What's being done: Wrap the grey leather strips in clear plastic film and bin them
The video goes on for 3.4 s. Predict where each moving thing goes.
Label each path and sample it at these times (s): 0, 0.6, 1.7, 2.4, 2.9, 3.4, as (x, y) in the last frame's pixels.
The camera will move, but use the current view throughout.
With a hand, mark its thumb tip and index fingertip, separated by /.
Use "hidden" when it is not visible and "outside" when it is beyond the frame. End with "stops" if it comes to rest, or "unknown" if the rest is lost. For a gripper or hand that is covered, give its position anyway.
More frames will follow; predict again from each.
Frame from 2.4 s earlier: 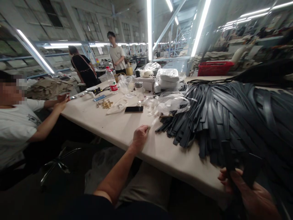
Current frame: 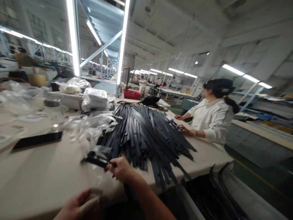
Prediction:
grey leather strip: (106, 164) (132, 160) (144, 188) (141, 181) (138, 183) (134, 185)
clear plastic film sleeve: (94, 174) (93, 175) (99, 164) (105, 148) (103, 147) (100, 146)
left hand: (103, 197)/(104, 192) (111, 200)/(113, 202) (127, 163)/(128, 166) (137, 171)/(134, 170) unknown
right hand: (105, 167)/(106, 173) (122, 153)/(122, 156) (150, 196)/(150, 204) (146, 186)/(141, 196) unknown

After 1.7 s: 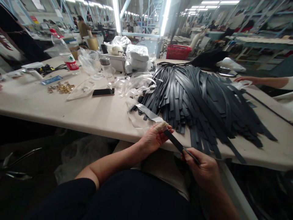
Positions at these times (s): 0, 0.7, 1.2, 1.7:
grey leather strip: (179, 147) (176, 141) (172, 141) (169, 141)
clear plastic film sleeve: (140, 116) (145, 106) (142, 105) (140, 104)
left hand: (165, 122)/(165, 125) (173, 132)/(170, 131) unknown
right hand: (184, 154)/(183, 160) (181, 146)/(174, 151) unknown

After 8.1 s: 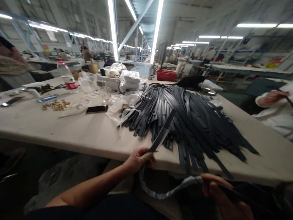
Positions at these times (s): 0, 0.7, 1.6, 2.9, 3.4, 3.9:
grey leather strip: (160, 196) (173, 192) hidden hidden hidden hidden
clear plastic film sleeve: (160, 196) (163, 204) hidden hidden hidden hidden
left hand: (154, 155)/(156, 155) (179, 179)/(184, 174) (171, 198)/(169, 194) (161, 200)/(166, 198) (125, 134)/(117, 129) (121, 131)/(120, 136)
right hand: (211, 185)/(202, 179) (190, 171)/(182, 167) unknown

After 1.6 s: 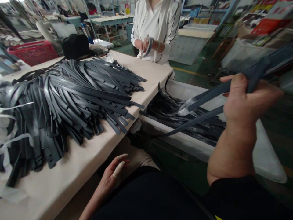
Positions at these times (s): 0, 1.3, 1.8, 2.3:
left hand: (124, 161)/(127, 156) (122, 171)/(125, 163) (13, 195)/outside outside/(11, 203)

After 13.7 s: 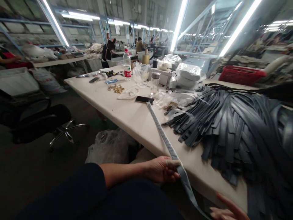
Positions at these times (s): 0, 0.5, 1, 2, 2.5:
grey leather strip: (185, 180) (196, 183) (181, 203) (195, 176) (190, 171)
clear plastic film sleeve: (173, 154) (185, 163) (176, 183) (192, 170) (189, 168)
left hand: (182, 164)/(181, 168) (190, 153)/(195, 159) (182, 133)/(189, 138) (197, 157)/(202, 171) (190, 138)/(194, 144)

